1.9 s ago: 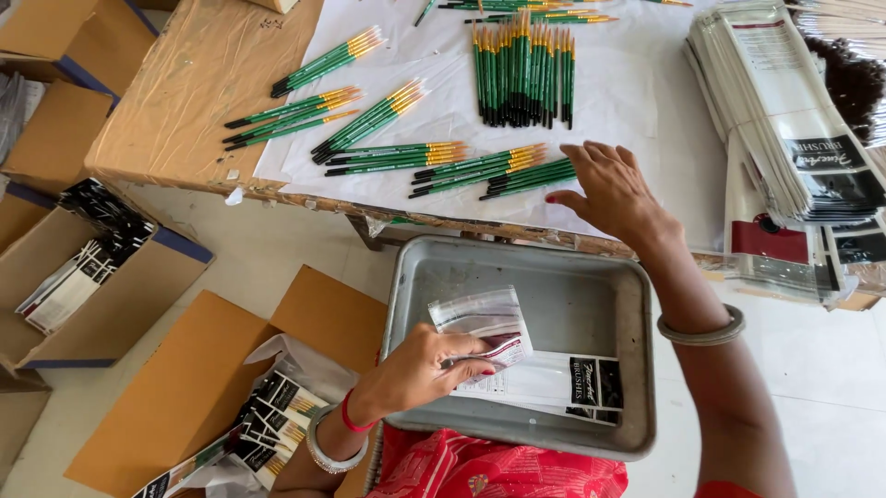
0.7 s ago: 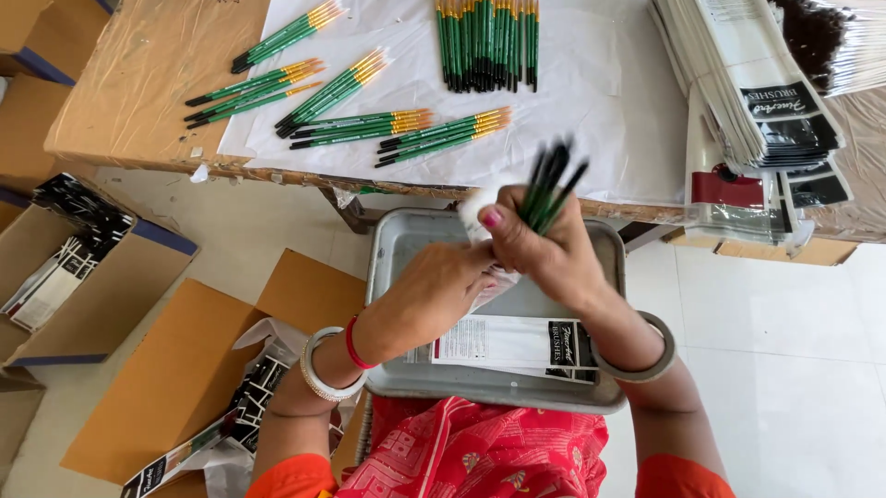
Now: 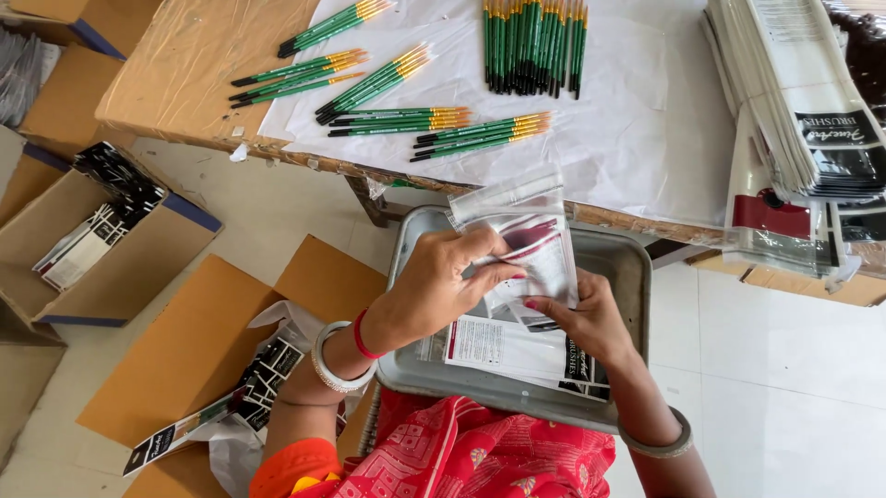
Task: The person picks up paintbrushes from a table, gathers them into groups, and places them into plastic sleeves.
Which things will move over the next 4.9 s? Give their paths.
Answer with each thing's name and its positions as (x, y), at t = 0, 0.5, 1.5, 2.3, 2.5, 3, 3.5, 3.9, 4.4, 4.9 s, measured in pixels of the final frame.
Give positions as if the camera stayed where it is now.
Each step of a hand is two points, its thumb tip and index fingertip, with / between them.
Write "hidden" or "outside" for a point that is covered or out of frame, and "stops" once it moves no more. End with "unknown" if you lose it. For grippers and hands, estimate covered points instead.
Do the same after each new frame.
bundle of green paintbrushes: (480, 136) (480, 136) (483, 166) (580, 192) (564, 203) hidden hidden hidden hidden hidden
bundle of green paintbrushes: (399, 120) (399, 120) (399, 120) (399, 120) (399, 120) (399, 120) (399, 120) (399, 120) (411, 123) (703, 159)
clear printed plastic sleeve: (529, 263) (522, 348) (522, 348) (522, 348) (522, 348) (522, 348) hidden hidden hidden hidden
clear printed plastic sleeve: hidden hidden (495, 291) (516, 250) (528, 258) (524, 258) (511, 344) stops
clear printed plastic sleeve: hidden hidden hidden hidden hidden hidden hidden (477, 290) (479, 291) (497, 256)
stack of printed plastic sleeves: (509, 228) (490, 251) (494, 285) (508, 240) (514, 238) (497, 223) (467, 234) (460, 280) (452, 273) (481, 249)
left hand: (518, 275)/(503, 259) (495, 295)/(505, 256) (500, 334)/(503, 318) (516, 277)/(527, 254) (523, 274)/(502, 262) (509, 275)/(488, 259) (478, 270)/(483, 225) (478, 322)/(476, 305) (467, 318)/(468, 308) (499, 298)/(500, 280)
right hand: (533, 302)/(533, 285) (534, 283)/(522, 271) (503, 178)/(504, 162) (528, 199)/(537, 241) (619, 182)/(569, 148) (523, 295)/(520, 278) (514, 269)/(504, 243) (477, 227)/(460, 244) (416, 134)/(415, 120) (669, 150)/(661, 197)

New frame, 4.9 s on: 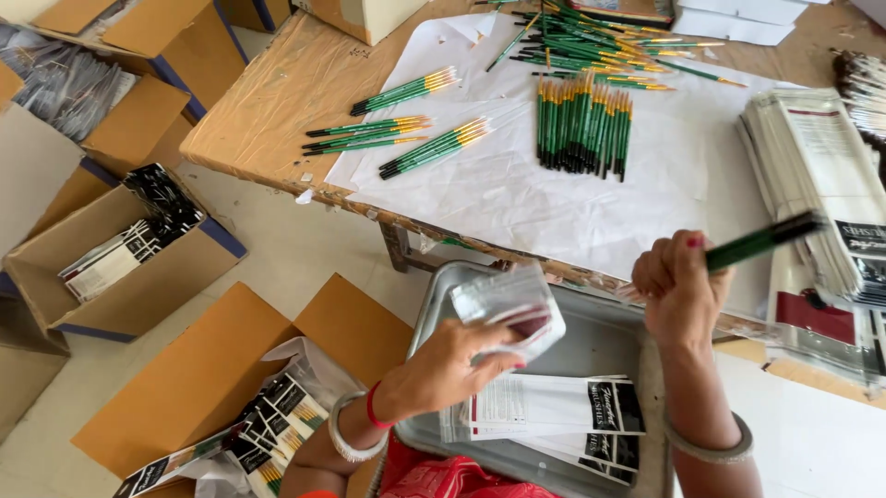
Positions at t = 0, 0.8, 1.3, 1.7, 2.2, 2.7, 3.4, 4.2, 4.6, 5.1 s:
bundle of green paintbrushes: (727, 253) (603, 333) hidden hidden hidden hidden hidden hidden hidden hidden
bundle of green paintbrushes: (435, 148) (435, 148) (435, 148) (435, 148) (435, 148) (435, 148) (453, 144) (637, 304) (623, 251) (553, 328)
clear printed plastic sleeve: (512, 315) (549, 292) (565, 338) (545, 355) (540, 396) stops
clear printed plastic sleeve: hidden hidden hidden hidden hidden (496, 341) (476, 324) (509, 294) (511, 293) (537, 364)
stack of printed plastic sleeves: (507, 308) (545, 273) (559, 314) (539, 299) (506, 297) (490, 333) (462, 306) (506, 283) (500, 259) (534, 288)
left hand: (520, 358)/(522, 341) (553, 325)/(558, 308) (552, 357)/(540, 354) (537, 342)/(522, 333) (511, 338)/(523, 304) (502, 376)/(503, 367) (478, 356)/(480, 345) (501, 328)/(519, 319) (538, 313)/(530, 302) (533, 346)/(519, 334)
right hand: (691, 239)/(681, 280) (557, 304)/(542, 264) (540, 386)/(546, 348) (542, 384)/(544, 361) (552, 383)/(558, 331) (500, 300)/(493, 318) (443, 162)/(433, 151) (595, 321)/(573, 330) (542, 264)/(558, 246) (510, 380)/(514, 356)

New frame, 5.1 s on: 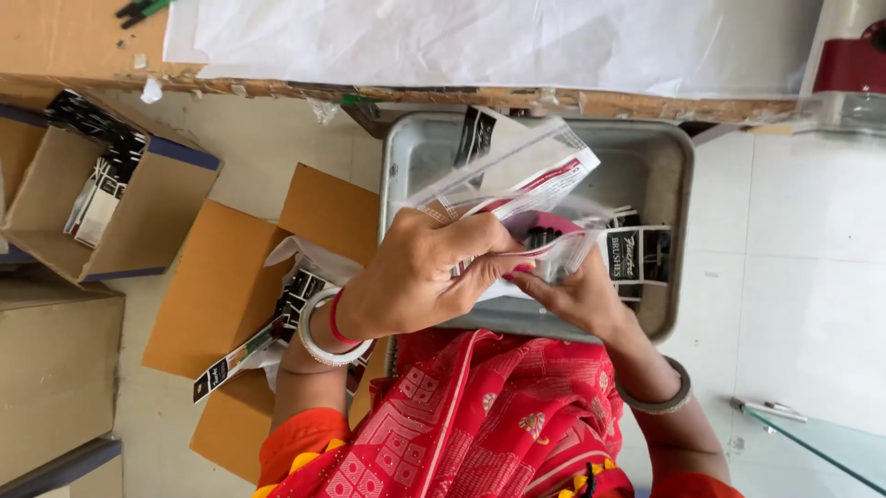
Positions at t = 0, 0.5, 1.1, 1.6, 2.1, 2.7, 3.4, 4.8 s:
bundle of green paintbrushes: (143, 8) (143, 8) (143, 8) outside outside hidden (548, 233) hidden
clear printed plastic sleeve: (547, 246) (546, 285) (546, 285) (546, 285) (546, 285) (546, 285) (546, 285) hidden
stack of printed plastic sleeves: (509, 173) (416, 126) (473, 211) (489, 207) (500, 204) (514, 156) (556, 191) (483, 190)
left hand: (521, 259)/(496, 250) (441, 217)/(426, 142) (466, 246)/(467, 218) unknown
right hand: (514, 274)/(515, 245) (559, 244)/(560, 209) (450, 150)/(472, 173) outside outside (770, 206)/(668, 211) (561, 257)/(604, 134) outside

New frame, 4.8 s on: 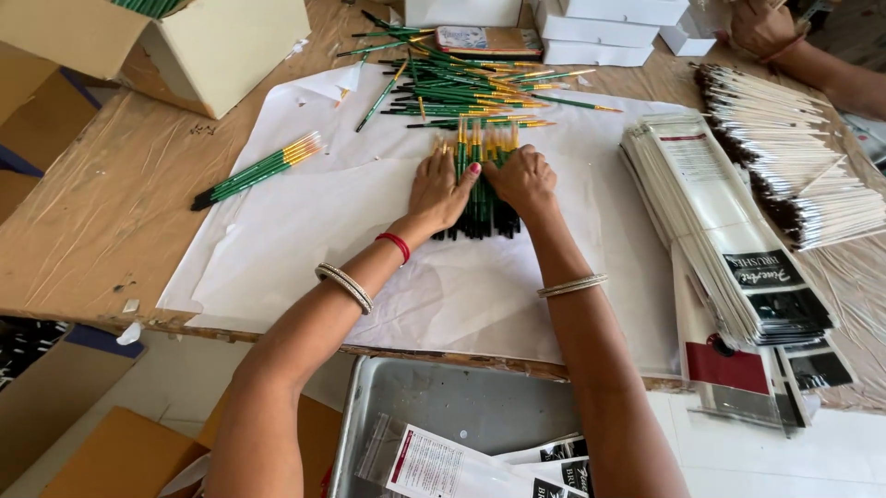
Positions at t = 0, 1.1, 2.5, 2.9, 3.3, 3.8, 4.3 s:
handful of green paintbrushes: (478, 180) (433, 228) (462, 204) (390, 295) (441, 206) (450, 207) (449, 202)
single green paintbrush: hidden hidden (411, 182) (403, 209) hidden hidden hidden
left hand: (476, 169)/(445, 149) (356, 129)/(432, 149) (419, 161)/(432, 157) (442, 193)/(451, 192) (425, 94)/(460, 126) (460, 181)/(470, 170) (468, 192)/(467, 179)
right hand: (482, 165)/(527, 159) (425, 258)/(412, 261) (434, 261)/(418, 243) (417, 317)/(391, 318) (421, 253)/(407, 247) (430, 254)/(414, 240) (429, 253)/(416, 240)

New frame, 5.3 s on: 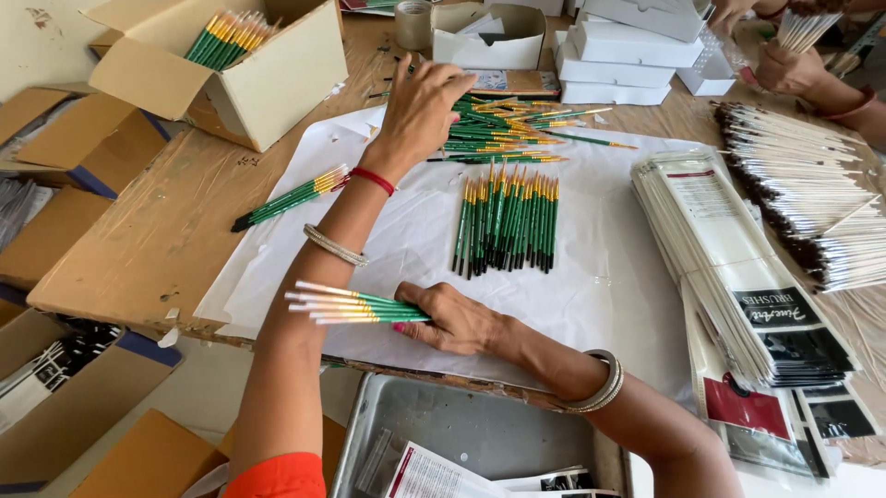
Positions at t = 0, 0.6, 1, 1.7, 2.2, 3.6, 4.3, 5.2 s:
handful of green paintbrushes: (371, 307) (455, 221) (457, 220) (449, 219) (449, 219) (441, 221) (418, 239) (459, 226)
left hand: (457, 113)/(471, 79) (465, 208)/(470, 195) (470, 220)/(465, 207) (458, 207)/(466, 201) (462, 204)/(470, 203) (453, 204)/(454, 217) (345, 142)/(352, 138) (423, 154)/(485, 190)
right hand: (396, 327)/(404, 314) (433, 268)/(418, 256) (438, 265)/(422, 252) (436, 264)/(420, 251) (439, 264)/(425, 251) (433, 266)/(421, 253) (430, 268)/(421, 262) (441, 265)/(430, 255)

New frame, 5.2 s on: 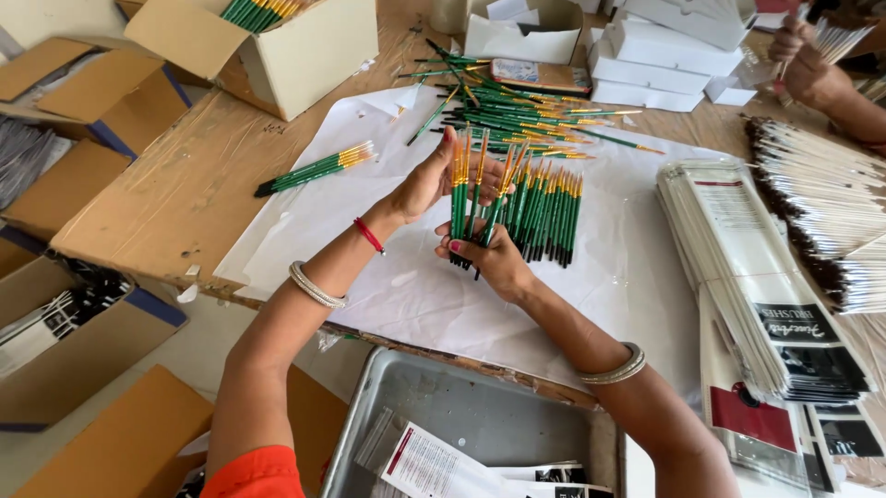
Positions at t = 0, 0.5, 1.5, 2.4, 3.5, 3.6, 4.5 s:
handful of green paintbrushes: (473, 205) (467, 201) (454, 196) (270, 213) (277, 227) stops
handful of green paintbrushes: hidden hidden hidden (567, 208) (480, 220) (498, 204) (490, 209)
left hand: (444, 127)/(504, 170) (489, 197)/(492, 188) (473, 174)/(471, 200) (326, 218)/(285, 200) (492, 191)/(515, 181) (512, 214)/(519, 207) (484, 177)/(492, 178)
right hand: (451, 244)/(441, 233) (453, 247)/(441, 237) (455, 232)/(441, 243) (582, 185)/(602, 199) (462, 263)/(454, 263) (474, 243)/(461, 241) (464, 257)/(450, 246)

